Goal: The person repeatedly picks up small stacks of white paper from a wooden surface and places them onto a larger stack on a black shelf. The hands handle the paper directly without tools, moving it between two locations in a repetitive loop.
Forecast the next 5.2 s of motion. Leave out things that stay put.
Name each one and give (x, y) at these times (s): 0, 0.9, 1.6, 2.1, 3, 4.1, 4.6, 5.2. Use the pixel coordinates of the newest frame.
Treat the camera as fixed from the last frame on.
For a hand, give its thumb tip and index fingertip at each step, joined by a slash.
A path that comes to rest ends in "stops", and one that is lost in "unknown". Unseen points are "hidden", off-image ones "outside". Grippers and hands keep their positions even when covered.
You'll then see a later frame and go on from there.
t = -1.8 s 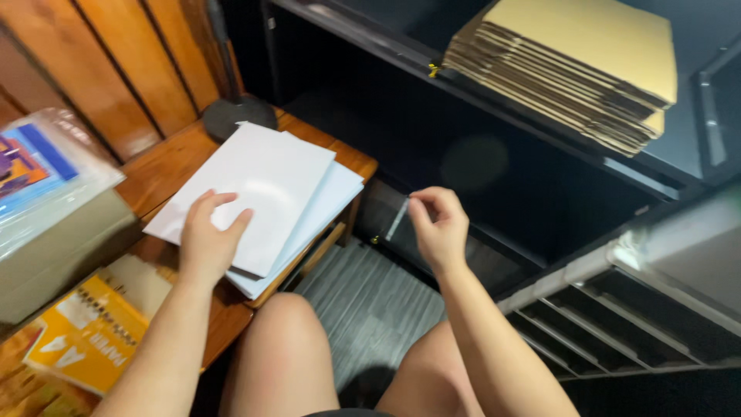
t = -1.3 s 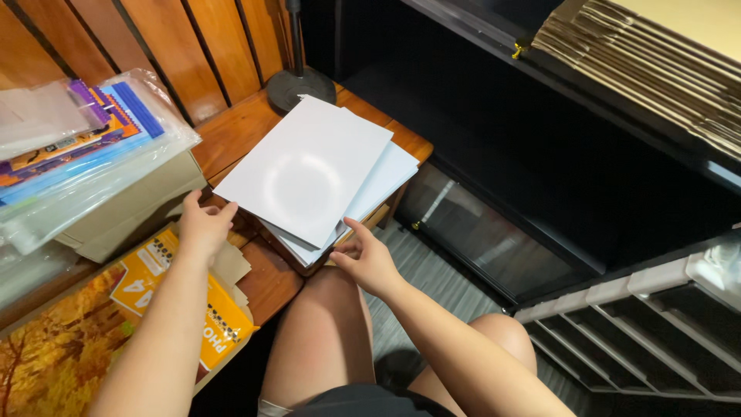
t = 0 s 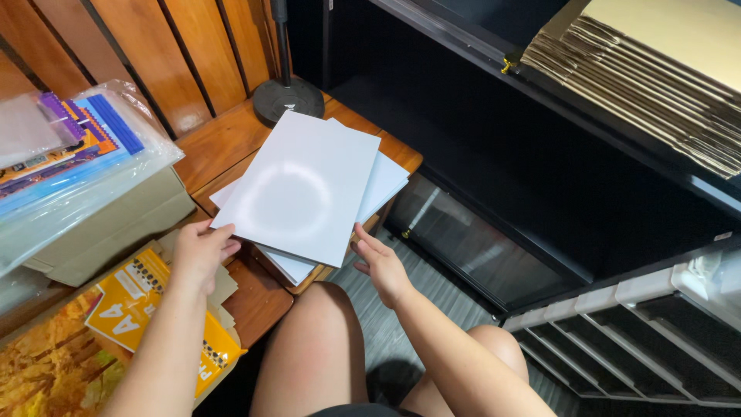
thin stack of glossy white paper: (300, 186) (301, 186) (314, 177) stops
left hand: (234, 223)/(215, 222) (300, 262)/(232, 245) (297, 262)/(254, 223) (338, 242)/(332, 215) (341, 241)/(331, 215) (343, 242)/(330, 216) (292, 239)/(258, 208) (293, 235)/(247, 203)
right hand: (360, 242)/(358, 226) (334, 248)/(363, 222) (360, 235)/(380, 201) (363, 242)/(363, 218) (351, 242)/(359, 227) (351, 238)/(355, 223) (354, 233)/(373, 213) (368, 223)/(383, 207)

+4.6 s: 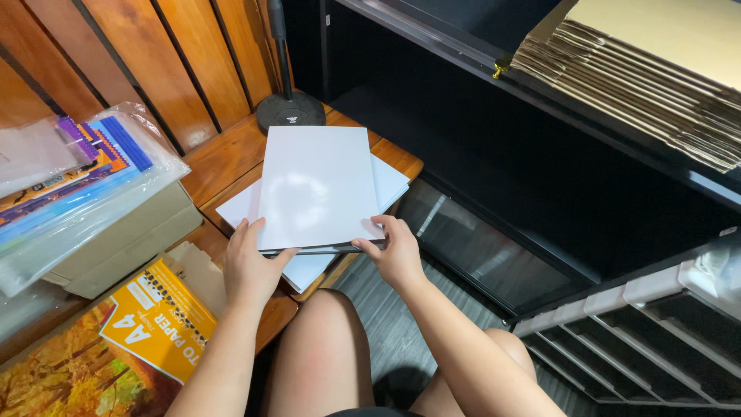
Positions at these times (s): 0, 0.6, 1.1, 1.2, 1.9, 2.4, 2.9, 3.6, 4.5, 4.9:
thin stack of glossy white paper: (318, 185) (317, 186) (317, 186) (318, 186) (320, 186) (327, 193) (335, 202) stops
left hand: (295, 250)/(261, 220) (295, 246)/(251, 216) (296, 249)/(269, 222) (295, 248)/(269, 222) (298, 250)/(271, 223) (280, 248)/(275, 227) (274, 249)/(279, 242) (284, 267)/(273, 257) (307, 279)/(270, 245) (309, 278)/(274, 246)
right hand: (356, 242)/(374, 222) (369, 231)/(384, 215) (369, 233)/(381, 217) (370, 233)/(381, 217) (376, 230)/(385, 216) (388, 233)/(395, 218) (397, 246)/(404, 227) (399, 243)/(400, 231) (397, 247)/(398, 233) (396, 248)/(397, 232)

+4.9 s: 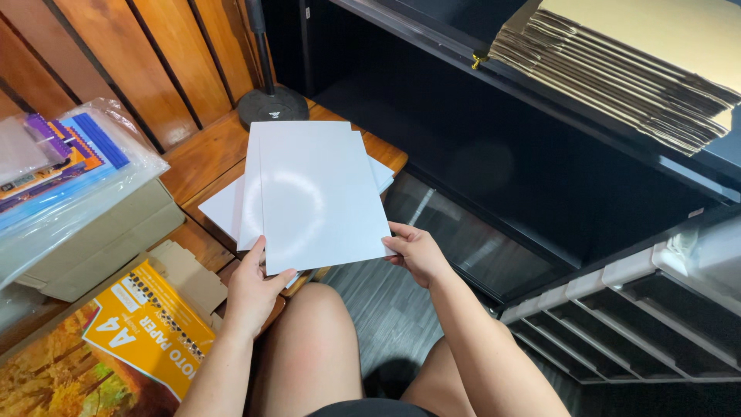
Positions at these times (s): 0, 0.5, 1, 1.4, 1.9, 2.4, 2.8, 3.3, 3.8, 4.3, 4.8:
thin stack of glossy white paper: (322, 197) (321, 185) (389, 109) (578, 6) outside outside outside (669, 6) (669, 7) (665, 10) (662, 11)
left hand: (296, 271)/(259, 240) (296, 254)/(257, 216) (327, 214)/(281, 146) (506, 74)/outside (625, 13)/outside (615, 15)/outside (603, 29)/outside (598, 30)/outside (593, 32)/(573, 8) (578, 30)/(572, 9) (573, 25)/(571, 13)
right hand: (382, 240)/(383, 223) (386, 230)/(381, 211) (487, 188)/(482, 155) (689, 100)/(688, 71) outside outside (734, 60)/outside (729, 62)/(725, 58) (691, 77)/(713, 72) (700, 76)/(710, 71) (699, 76)/(705, 76)

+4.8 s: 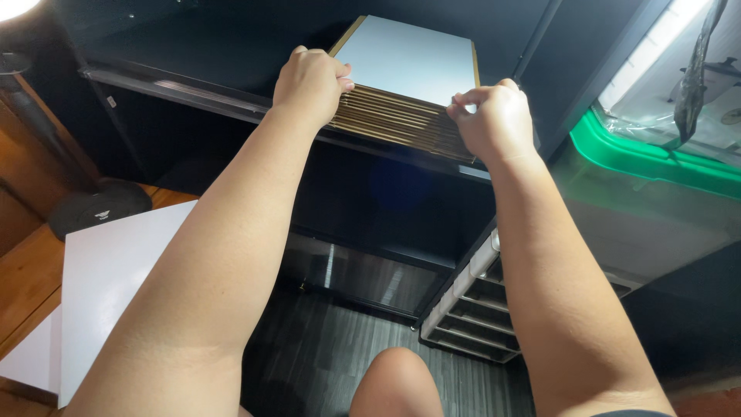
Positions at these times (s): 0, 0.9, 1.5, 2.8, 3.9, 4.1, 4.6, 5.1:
thin stack of glossy white paper: (410, 59) (404, 74) stops
thin stack of glossy white paper: (111, 276) (111, 276) (111, 276) (111, 276) (111, 276) (111, 276) (111, 276) (110, 297)
left hand: (349, 80)/(346, 70) (166, 348)/(156, 321) (157, 364)/(142, 340) (162, 364)/(141, 343) (164, 361)/(139, 341) stops
right hand: (449, 104)/(456, 102) (233, 294)/(228, 277) (197, 348)/(193, 312) (186, 355)/(197, 317) stops

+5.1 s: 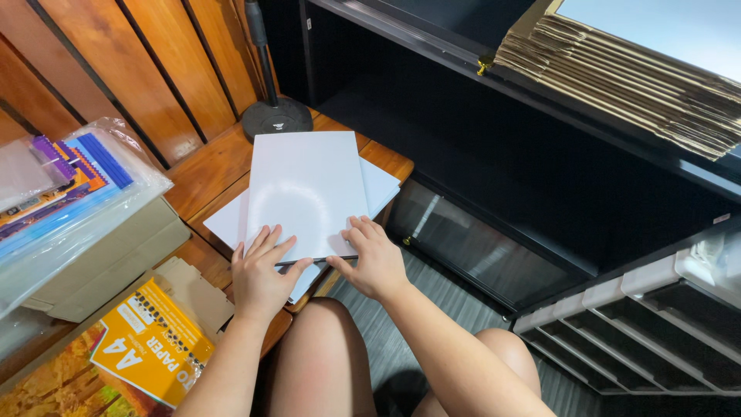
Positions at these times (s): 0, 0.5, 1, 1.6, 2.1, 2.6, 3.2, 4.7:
left hand: (312, 259)/(295, 240) (297, 259)/(273, 235) (297, 260)/(262, 233) (301, 265)/(260, 232) (297, 263)/(253, 230) (291, 267)/(276, 242) (293, 269)/(289, 249) (295, 268)/(286, 249)
right hand: (329, 260)/(345, 240) (332, 255)/(346, 238) (334, 254)/(358, 237) (353, 231)/(371, 219) (361, 236)/(375, 221) (380, 226)/(388, 212) (361, 233)/(368, 216) (363, 232)/(369, 213)

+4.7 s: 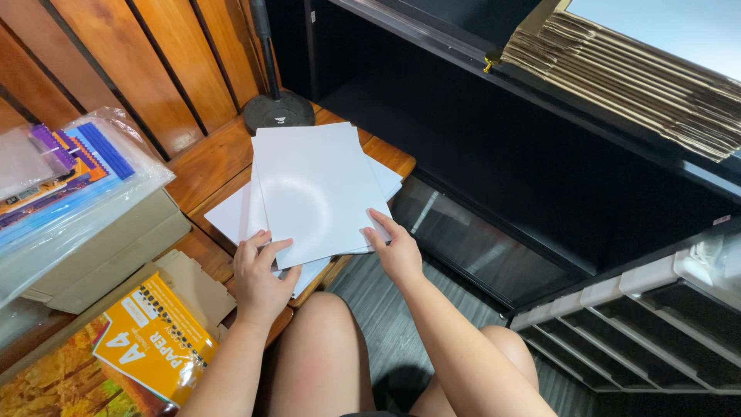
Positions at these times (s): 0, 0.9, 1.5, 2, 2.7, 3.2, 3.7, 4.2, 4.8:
thin stack of glossy white paper: (320, 193) (320, 191) (318, 187) (316, 189) (345, 178) (560, 55) outside outside outside
left hand: (296, 263)/(288, 244) (301, 260)/(285, 236) (296, 255)/(271, 224) (285, 250)/(258, 225) (296, 271)/(276, 231) (456, 172)/(435, 102) (616, 35)/outside (632, 3)/outside (614, 15)/outside
right hand: (366, 229)/(372, 210) (378, 221)/(394, 205) (385, 217)/(381, 206) (382, 223)/(381, 207) (430, 235)/(422, 209) (675, 178)/(669, 134) outside outside outside

